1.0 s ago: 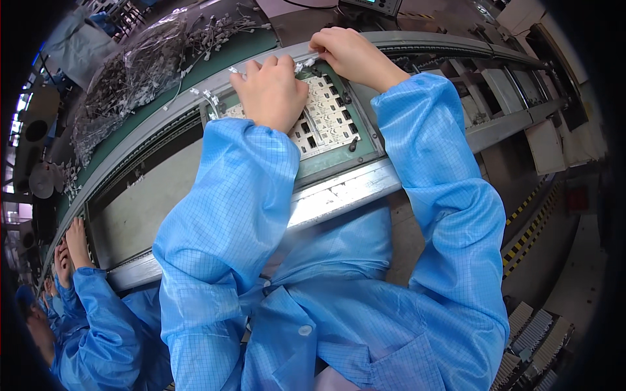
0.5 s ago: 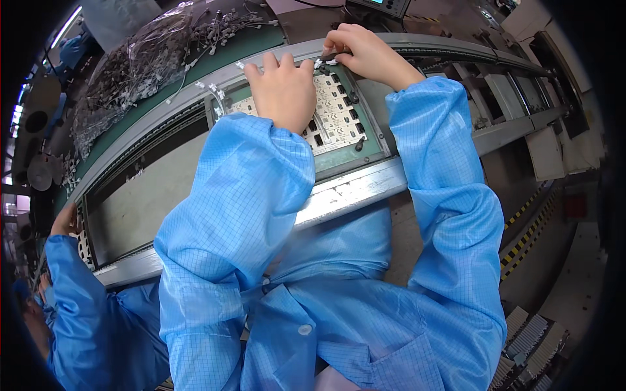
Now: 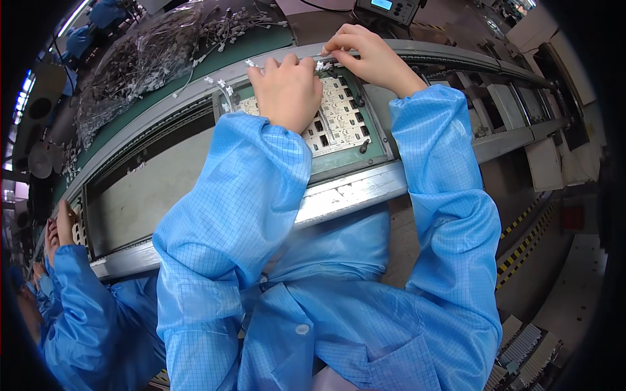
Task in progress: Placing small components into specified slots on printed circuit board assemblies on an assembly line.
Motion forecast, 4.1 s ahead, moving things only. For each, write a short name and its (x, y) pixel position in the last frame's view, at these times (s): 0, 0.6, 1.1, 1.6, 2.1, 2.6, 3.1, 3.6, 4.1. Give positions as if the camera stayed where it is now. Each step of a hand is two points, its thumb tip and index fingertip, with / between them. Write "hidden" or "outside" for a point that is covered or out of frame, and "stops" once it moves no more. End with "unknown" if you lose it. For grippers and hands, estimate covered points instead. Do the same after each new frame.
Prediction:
gray wire pair with white connectors: (324, 68) (318, 98) stops
gray wire pair with white connectors: hidden (277, 105) (284, 120) (283, 124) (285, 105) (294, 104) (297, 106) (289, 106) (290, 106)
gray wire pair with white connectors: (228, 98) (228, 98) (228, 98) (228, 98) (237, 114) (257, 136) (259, 128) (255, 137) (254, 118)
left hand: (310, 79)/(306, 72) (263, 66)/(249, 60) (287, 65)/(292, 55) (292, 71)/(299, 64) (227, 78)/(206, 83) (249, 79)/(239, 74) (254, 84)/(255, 75) (250, 83)/(248, 75) (227, 94)/(230, 96)
right hand: (333, 54)/(326, 54) (324, 71)/(321, 65) (321, 62)/(309, 58) (306, 67)/(301, 60) (300, 56)/(302, 49) (284, 66)/(301, 58) (290, 71)/(304, 63) (275, 71)/(287, 69) (270, 71)/(277, 66)

